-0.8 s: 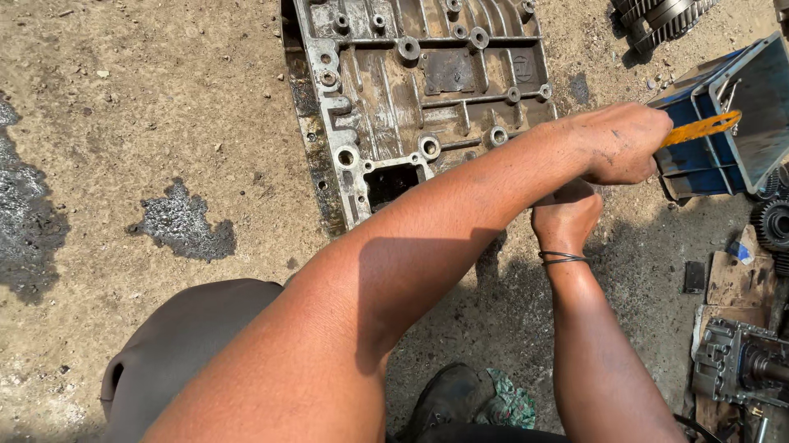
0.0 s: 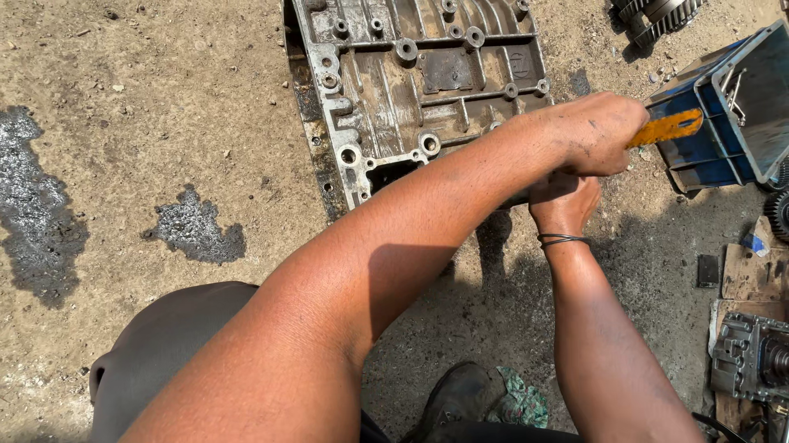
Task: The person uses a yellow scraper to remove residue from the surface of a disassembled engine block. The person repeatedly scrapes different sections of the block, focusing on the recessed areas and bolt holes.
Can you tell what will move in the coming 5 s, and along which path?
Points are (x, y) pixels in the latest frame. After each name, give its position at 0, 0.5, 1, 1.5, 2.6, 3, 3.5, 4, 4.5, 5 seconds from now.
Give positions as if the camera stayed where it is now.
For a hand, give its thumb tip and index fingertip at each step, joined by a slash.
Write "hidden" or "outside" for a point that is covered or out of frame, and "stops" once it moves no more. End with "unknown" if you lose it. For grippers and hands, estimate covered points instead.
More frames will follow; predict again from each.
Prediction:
yellow scraper blade: (657, 130) (657, 129) (667, 137) (670, 160) (651, 134) (642, 125) (626, 177) (634, 156) (646, 148) (662, 159)
metal engine block: (425, 105) (411, 106) (405, 103) (395, 103) (405, 99) (406, 100) (408, 107) (413, 99) (409, 100) (403, 99)
left hand: (614, 159)/(620, 147) (623, 157)/(622, 137) (633, 160)/(632, 144) (634, 181)/(629, 162) (616, 159)/(595, 143) (625, 160)/(599, 143) (539, 162)/(527, 169) (525, 182)/(531, 178) (516, 166)/(526, 162) (521, 167)/(528, 165)
right hand: (540, 166)/(548, 176) (544, 169)/(554, 161) (545, 171)/(551, 163) (543, 183)/(548, 178) (547, 168)/(552, 161) (559, 185)/(569, 180) (560, 177)/(559, 167) (624, 146)/(596, 162) (630, 131)/(605, 157) (660, 140)/(626, 162)

